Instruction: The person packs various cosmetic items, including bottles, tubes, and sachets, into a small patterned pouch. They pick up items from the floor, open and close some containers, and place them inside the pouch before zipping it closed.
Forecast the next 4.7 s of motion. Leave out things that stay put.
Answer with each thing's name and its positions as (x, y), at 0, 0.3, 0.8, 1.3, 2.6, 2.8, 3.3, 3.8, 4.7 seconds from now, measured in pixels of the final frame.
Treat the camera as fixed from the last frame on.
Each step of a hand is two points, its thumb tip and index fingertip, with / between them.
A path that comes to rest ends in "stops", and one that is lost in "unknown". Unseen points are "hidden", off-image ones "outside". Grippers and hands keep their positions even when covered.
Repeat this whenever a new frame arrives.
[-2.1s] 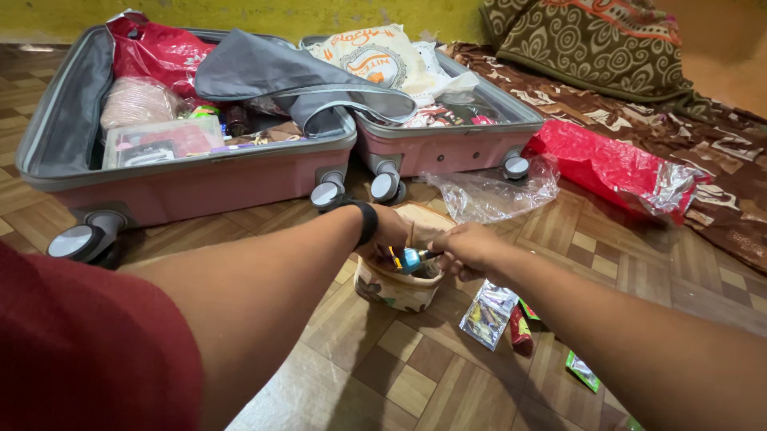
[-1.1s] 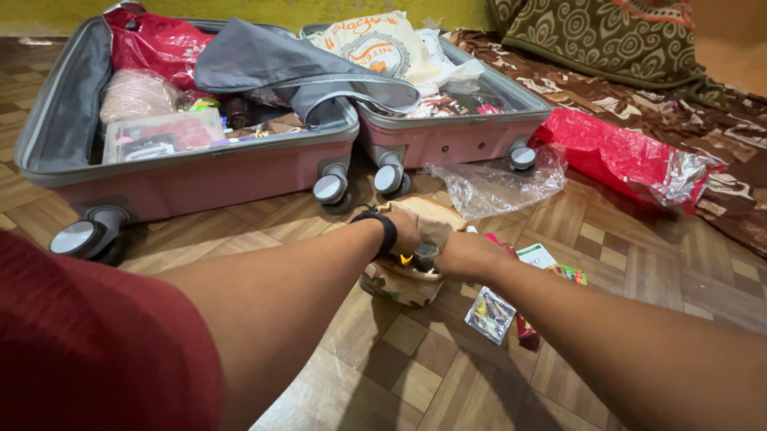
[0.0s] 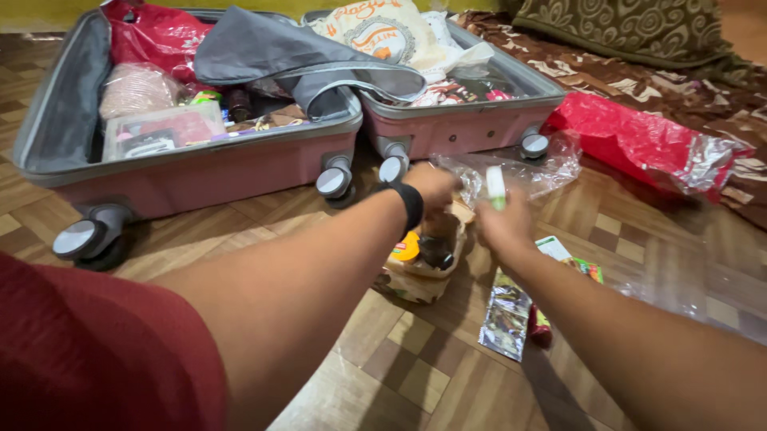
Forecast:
green bottle with white cap: (496, 189) (451, 146) (441, 118) (443, 120) (436, 192) (423, 206) (432, 234) (424, 251) hidden
left hand: (449, 198)/(460, 193) (454, 66)/(469, 90) (417, 27)/(448, 49) (426, 20)/(446, 56) (417, 164)/(420, 172) (428, 171)/(423, 179) (393, 245)/(412, 237) (406, 237)/(403, 244) (427, 228)/(424, 236)
right hand: (478, 202)/(489, 204) (428, 171)/(443, 168) (419, 156)/(434, 162) (427, 164)/(442, 166) (437, 195)/(431, 205) (423, 207)/(421, 200) (439, 239)/(429, 217) (435, 250)/(423, 235) (434, 259)/(423, 257)

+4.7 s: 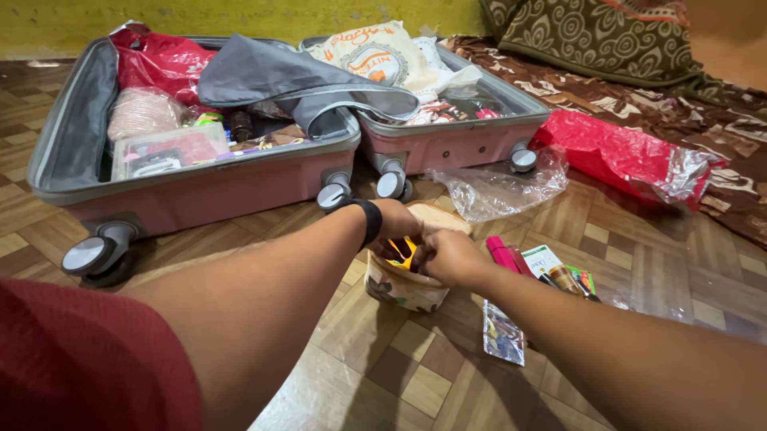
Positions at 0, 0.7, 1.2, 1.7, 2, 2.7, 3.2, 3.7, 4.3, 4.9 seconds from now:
long maroon cosmetic box: hidden (522, 267) (521, 240) (452, 187) (457, 188) (417, 233) (402, 238) (393, 238) (391, 237) (388, 229)
left hand: (422, 240)/(418, 247) (466, 227)/(460, 237) (457, 224)/(456, 235) (420, 174)/(428, 179) (422, 182)/(430, 173) (389, 237)/(376, 239) (378, 238)/(367, 236) (382, 243)/(370, 243) (385, 243)/(368, 244) (384, 238)/(362, 237)
right hand: (429, 268)/(418, 267) (526, 290)/(538, 286) (519, 257)/(514, 261) (481, 198)/(480, 183) (476, 179)/(473, 179) (440, 220)/(458, 203) (412, 225)/(413, 206) (392, 244)/(409, 210) (391, 244)/(406, 212) (389, 235)/(392, 199)

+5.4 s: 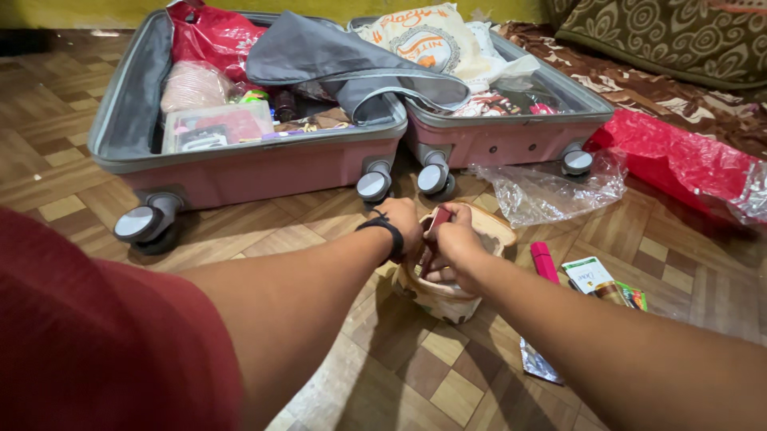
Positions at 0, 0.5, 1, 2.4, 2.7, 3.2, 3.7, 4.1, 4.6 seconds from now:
patterned cream pouch: (441, 289) (442, 293) (447, 290) (447, 284) (450, 287) (457, 284) (454, 283) (449, 295) (445, 296)
long maroon cosmetic box: (436, 227) (437, 229) (431, 243) (428, 245) (427, 258) stops
bright pink bottle: (544, 262) (544, 262) (544, 262) (544, 262) (544, 262) (540, 261) (523, 208) (456, 289) (452, 300)
left hand: (413, 238)/(406, 234) (421, 220)/(411, 232) (428, 228)/(420, 239) (428, 232)/(424, 240) (460, 230)/(449, 201) (460, 208)/(456, 201) (447, 232)/(433, 223) (425, 270)/(420, 268) (426, 270)/(426, 261)
right hand: (429, 235)/(441, 210) (432, 237)/(439, 210) (433, 238)/(443, 214) (434, 241)/(432, 223) (479, 218)/(470, 204) (534, 285)/(533, 274) (531, 218)/(534, 194) (468, 289)/(461, 279) (463, 293)/(445, 287)

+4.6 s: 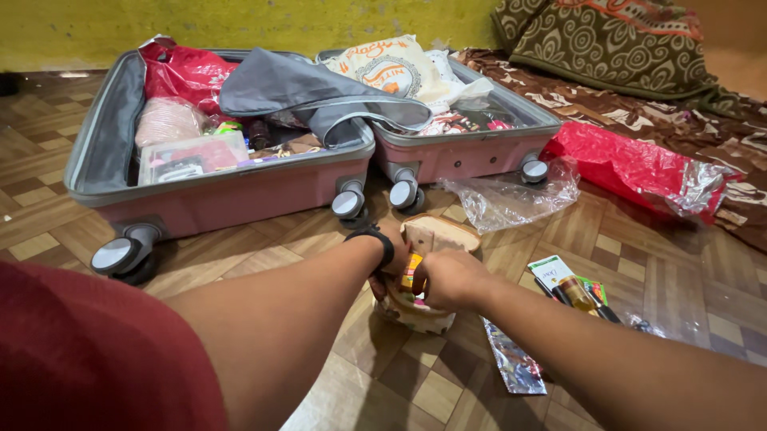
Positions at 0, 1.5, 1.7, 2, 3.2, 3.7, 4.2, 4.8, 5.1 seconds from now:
small blue and black bottle: hidden hidden hidden hidden (439, 272) (426, 261) (428, 261) stops
bright pink bottle: (421, 303) (427, 297) (442, 270) (440, 260) (410, 239) stops
left hand: (398, 279)/(398, 271) (401, 275)/(396, 280) (412, 272)/(401, 269) (453, 259)/(432, 252) (425, 244)/(407, 235) (419, 244)/(402, 240) (419, 239)/(402, 237) (419, 240)/(400, 236) (416, 237)/(397, 232)
right hand: (433, 297)/(416, 293) (431, 302)/(424, 292) (454, 270)/(450, 254) (453, 240)/(453, 231) (448, 267)/(445, 260) (446, 269)/(437, 254) (445, 273)/(440, 257) (437, 268)/(446, 254) (442, 249)/(452, 243)

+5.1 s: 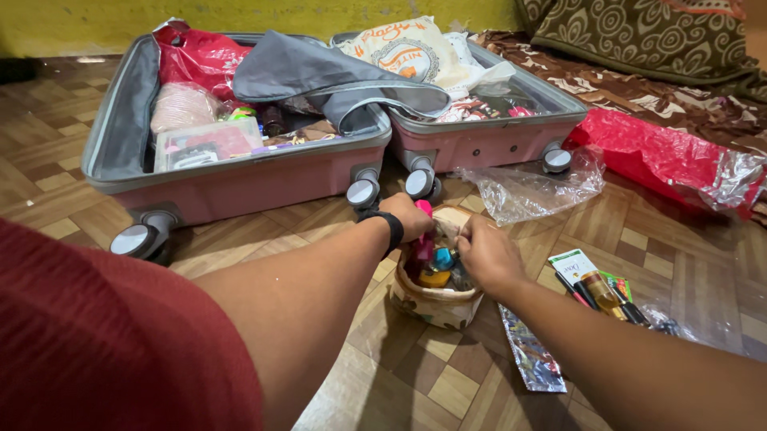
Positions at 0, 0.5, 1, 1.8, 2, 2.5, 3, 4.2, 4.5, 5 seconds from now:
green bottle with white cap: (443, 290) (443, 290) (443, 290) (444, 282) (450, 254) (453, 243) hidden (452, 241) stops
bright pink bottle: (423, 229) (423, 229) (423, 228) (423, 228) (418, 230) (425, 229) (443, 231) hidden hidden hidden
left hand: (432, 226)/(413, 221) (433, 227)/(413, 222) (434, 230)/(414, 224) (432, 228)/(414, 226) (430, 229)/(415, 229) (437, 231)/(427, 231) (453, 206)/(451, 218) (402, 262)/(401, 264) (401, 259)/(400, 262) (405, 254)/(403, 266)
right hand: (459, 238)/(469, 233) (457, 270)/(455, 254) (469, 260)/(466, 242) (451, 283)/(453, 270) (467, 240)/(468, 236) (464, 250)/(471, 247) (469, 215)/(465, 209) (453, 286)/(431, 284) (450, 289)/(447, 273) (440, 292)/(439, 270)

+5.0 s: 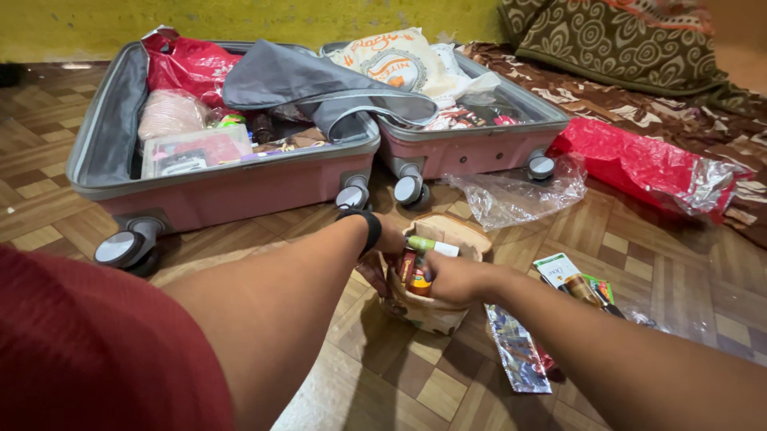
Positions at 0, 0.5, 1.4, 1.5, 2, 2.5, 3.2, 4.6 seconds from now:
patterned cream pouch: (429, 297) (445, 275) (448, 283) stops
amber bottle with gold cap: (581, 291) (581, 291) (581, 295) (566, 297) (557, 305) (557, 305) (557, 305) (512, 158)
red cosmetic pencil with black cap: hidden hidden (556, 307) (550, 324) (546, 327) (509, 313) (533, 328) (533, 328)
black cosmetic tube: hidden hidden (582, 300) (564, 303) (542, 310) stops
green Vatika sachet: (572, 349) (572, 349) (608, 363) (601, 393) stops
white and black sachet: hidden hidden hidden (598, 354) (606, 365) (540, 337) (576, 353) (576, 353)
left hand: (395, 257)/(393, 269) (416, 254)/(412, 257) (506, 245)/(499, 255) (506, 247)/(499, 257) (483, 221)/(479, 236) (478, 231)/(470, 243) (474, 234)/(471, 245) (470, 166)/(471, 158)
right hand: (430, 294)/(428, 273) (500, 251)/(496, 234) (563, 320)/(562, 284) (552, 303)/(552, 283) (563, 337)/(583, 299) (511, 321)/(518, 291) (552, 299)/(537, 279) (526, 140)/(514, 150)

